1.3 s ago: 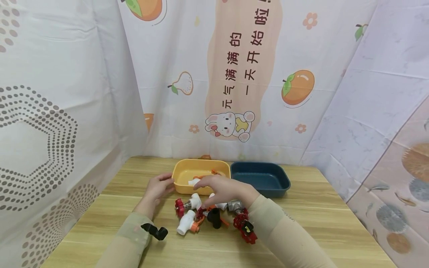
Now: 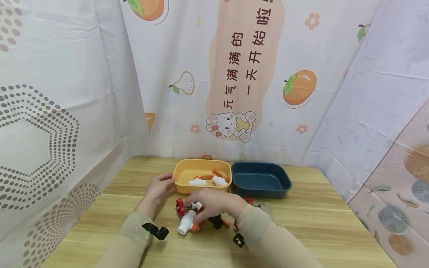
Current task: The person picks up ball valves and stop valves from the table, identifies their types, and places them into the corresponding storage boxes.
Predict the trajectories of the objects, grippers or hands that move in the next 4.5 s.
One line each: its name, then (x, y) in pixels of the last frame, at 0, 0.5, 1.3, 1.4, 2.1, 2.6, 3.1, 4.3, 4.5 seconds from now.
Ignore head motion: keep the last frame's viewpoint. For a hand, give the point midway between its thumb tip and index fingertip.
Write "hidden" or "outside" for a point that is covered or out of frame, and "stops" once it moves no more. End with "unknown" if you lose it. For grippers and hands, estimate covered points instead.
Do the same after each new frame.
right hand: (186, 217) (183, 222) (183, 227) (183, 228) (182, 229) (182, 229) (183, 227) (182, 232) (181, 231)

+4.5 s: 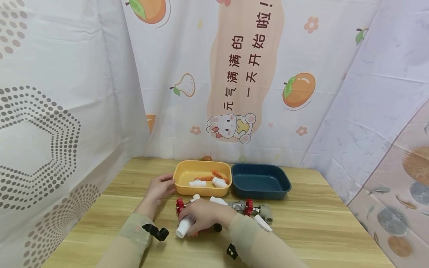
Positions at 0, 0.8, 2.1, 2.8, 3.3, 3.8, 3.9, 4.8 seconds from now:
white ball valve with orange lever: (185, 226) (186, 216) (201, 188) (220, 177) (230, 171) (231, 168) (231, 167) (221, 161)
right hand: (181, 232) (180, 221) (196, 192) (215, 179) (225, 174) (227, 169) (227, 169) (217, 163)

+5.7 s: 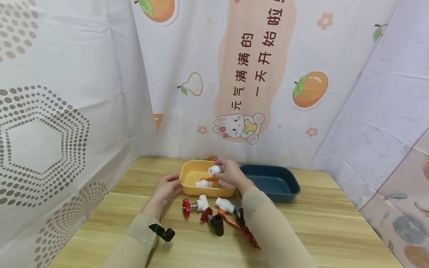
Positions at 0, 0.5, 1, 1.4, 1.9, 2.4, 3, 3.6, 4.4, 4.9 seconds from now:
right hand: (212, 172) (213, 170) (214, 170) (216, 167) (219, 165) (222, 167) (225, 181) (227, 195) (227, 204) (226, 208)

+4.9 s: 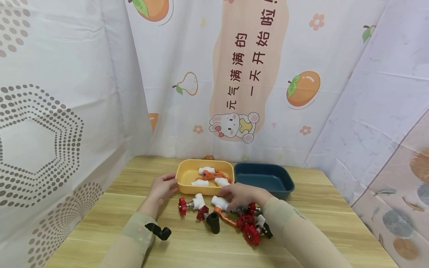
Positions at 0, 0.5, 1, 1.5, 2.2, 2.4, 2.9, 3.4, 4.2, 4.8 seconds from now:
white ball valve with orange lever: (220, 203) (220, 203) (219, 203) (219, 203) (219, 203) (218, 201) (219, 196) (223, 188) (235, 180) (238, 178)
right hand: (221, 206) (218, 208) (215, 206) (215, 206) (215, 205) (214, 203) (215, 199) (218, 190) (232, 181) (235, 179)

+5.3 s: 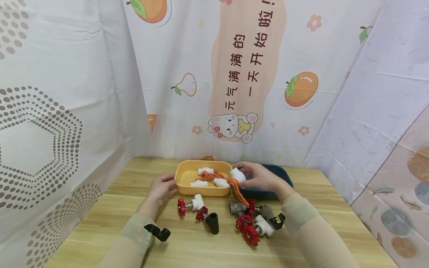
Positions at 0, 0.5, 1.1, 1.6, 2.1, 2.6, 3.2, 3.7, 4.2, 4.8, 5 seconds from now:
white ball valve with orange lever: (237, 176) (234, 172) (228, 166) (226, 161) (225, 159) (225, 161) (219, 168) (219, 172) stops
right hand: (235, 177) (232, 173) (225, 166) (223, 161) (223, 159) (223, 161) (223, 163) (223, 165) (223, 165) (229, 162) (232, 160)

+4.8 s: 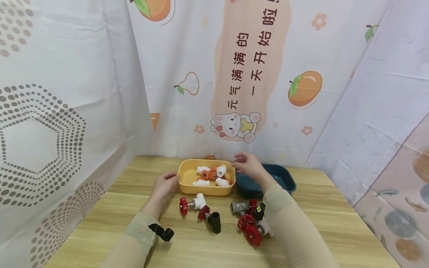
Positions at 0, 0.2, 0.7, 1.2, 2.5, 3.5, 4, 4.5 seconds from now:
left hand: (175, 175) (173, 173) (173, 163) (179, 158) (194, 159) (206, 167) (212, 172) (214, 175)
right hand: (231, 161) (235, 160) (246, 156) (262, 153) (299, 160) (299, 172) (297, 178) (295, 182)

